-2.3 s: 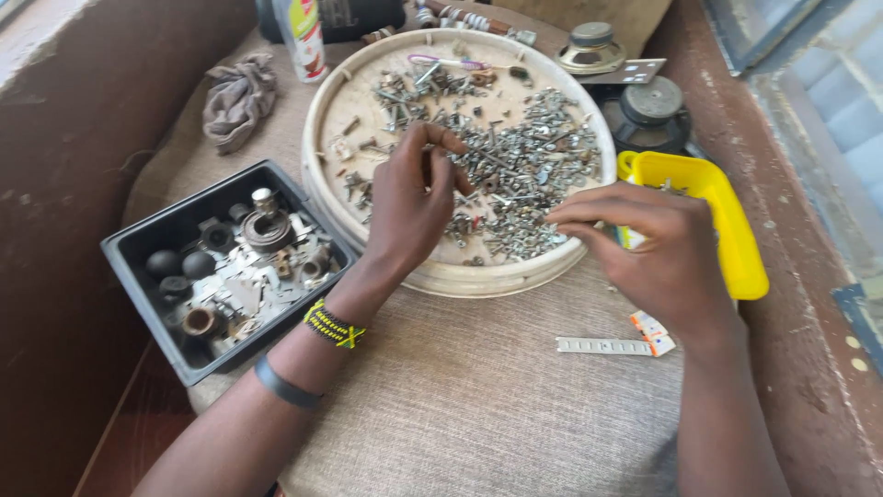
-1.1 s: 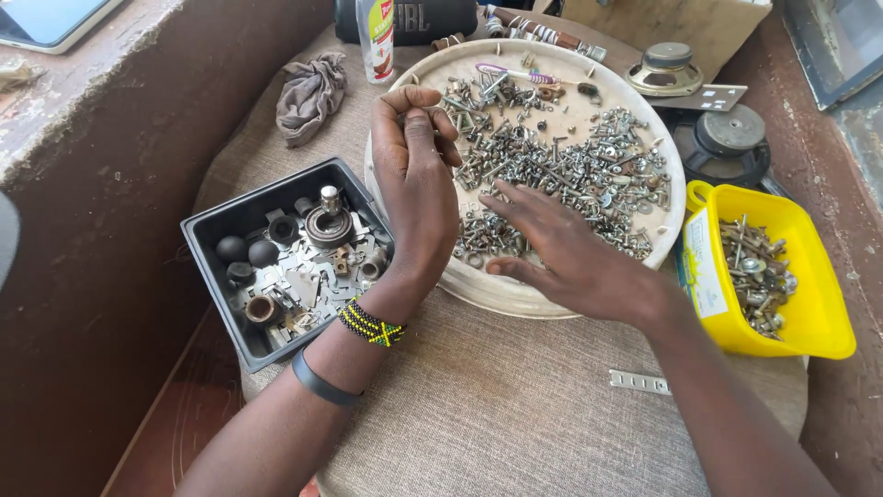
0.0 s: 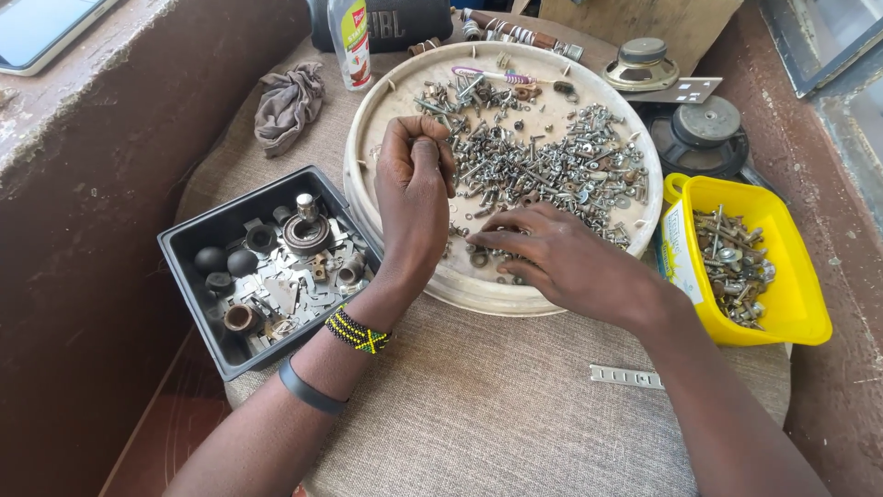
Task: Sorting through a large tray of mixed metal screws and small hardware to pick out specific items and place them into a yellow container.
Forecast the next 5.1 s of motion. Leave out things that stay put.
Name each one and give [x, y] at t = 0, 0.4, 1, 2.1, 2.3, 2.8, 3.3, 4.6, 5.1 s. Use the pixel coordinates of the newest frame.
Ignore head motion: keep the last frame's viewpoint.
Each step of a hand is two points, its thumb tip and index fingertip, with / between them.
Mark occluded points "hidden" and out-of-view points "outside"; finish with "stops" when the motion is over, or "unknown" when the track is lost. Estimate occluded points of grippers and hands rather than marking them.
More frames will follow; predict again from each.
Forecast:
small metal screw: hidden hidden hidden [543, 187] [545, 191] [738, 225] [780, 256] hidden hidden
left hand: [425, 143]/[447, 133] [444, 158]/[469, 148] [463, 161]/[491, 152] [506, 194]/[537, 190] [507, 193]/[540, 191] [515, 181]/[544, 195] [517, 184]/[545, 198] [520, 196]/[541, 191] [509, 182]/[546, 200]
right hand: [493, 265]/[477, 248] [511, 259]/[501, 249] [520, 232]/[509, 214] [552, 189]/[546, 173] [558, 186]/[551, 177] [745, 224]/[769, 212] [787, 272]/[789, 252] [698, 223]/[703, 213] [809, 266]/[813, 247]

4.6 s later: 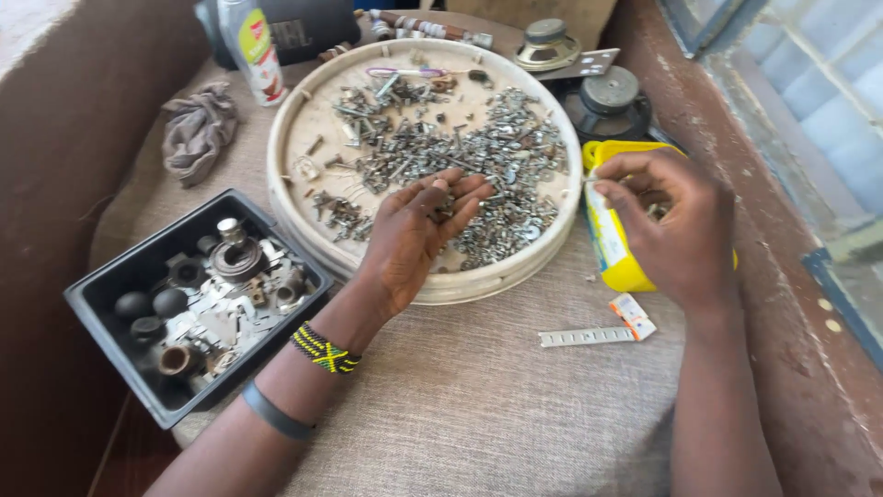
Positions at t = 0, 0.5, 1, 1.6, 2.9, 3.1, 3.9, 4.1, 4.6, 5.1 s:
handful of small screws: [441, 208] [443, 205] [437, 206] [442, 207] [447, 222] [443, 224] [458, 217] [461, 221] [454, 219] [442, 216]
small metal screw: hidden hidden hidden hidden hidden [444, 207] [629, 198] [688, 191] hidden hidden
left hand: [440, 185]/[460, 177] [426, 173]/[464, 185] [418, 173]/[457, 180] [433, 180]/[462, 182] [442, 181]/[479, 190] [442, 181]/[471, 193] [454, 191]/[481, 198] [454, 186]/[482, 209] [436, 176]/[464, 209] [432, 184]/[463, 189]
right hand: [601, 183]/[603, 173] [703, 206]/[703, 188] [446, 229]/[446, 196] [496, 195]/[476, 168] [453, 220]/[447, 172] [454, 209]/[445, 192] [622, 209]/[643, 199] [682, 197]/[696, 184] [573, 194]/[569, 184] [449, 216]/[445, 201]

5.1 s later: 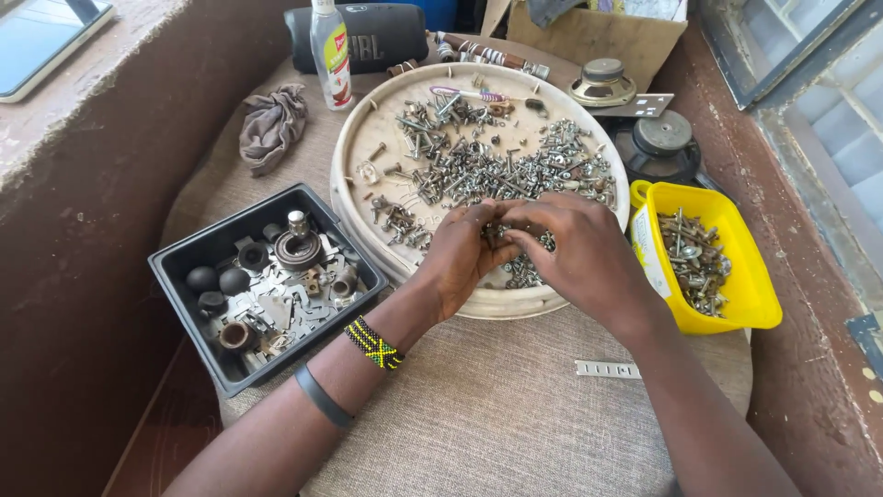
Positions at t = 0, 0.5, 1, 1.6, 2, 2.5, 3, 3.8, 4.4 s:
small metal screw: hidden [524, 227] [553, 213] [759, 219] [756, 229] hidden hidden hidden hidden
short silver screw: hidden hidden hidden hidden hidden hidden hidden [522, 237] [694, 229]
left hand: [490, 202]/[517, 210] [505, 211]/[529, 215] [508, 211]/[539, 213] [510, 211]/[542, 219] [504, 208]/[538, 216] [491, 193]/[518, 211] [495, 193]/[538, 215] [500, 207]/[523, 223] [501, 201]/[544, 212]
right hand: [508, 235]/[505, 220] [532, 226]/[529, 217] [558, 225]/[558, 191] [761, 219]/[788, 207] [755, 233]/[769, 218] [507, 266]/[502, 213] [514, 244]/[509, 234] [525, 243]/[517, 224] [686, 242]/[704, 217]

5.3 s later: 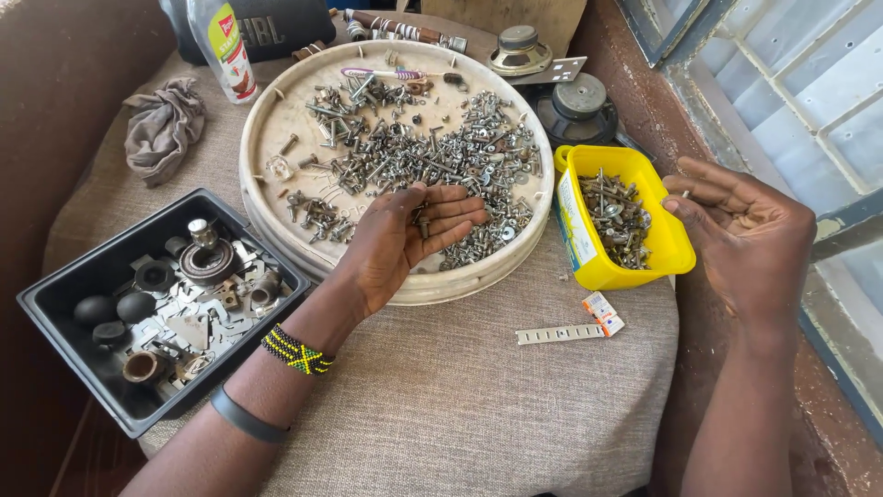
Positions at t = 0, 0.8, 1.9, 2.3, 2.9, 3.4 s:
left hand: [421, 182]/[467, 195] [420, 187]/[461, 187] [425, 207]/[450, 176] [426, 210]/[452, 176] [412, 187]/[453, 183] [426, 204]/[451, 189]
right hand: [661, 204]/[685, 160] [668, 199]/[668, 185] [522, 221]/[525, 200] [659, 208]/[656, 198] [419, 231]/[414, 220] [443, 214]/[444, 213]

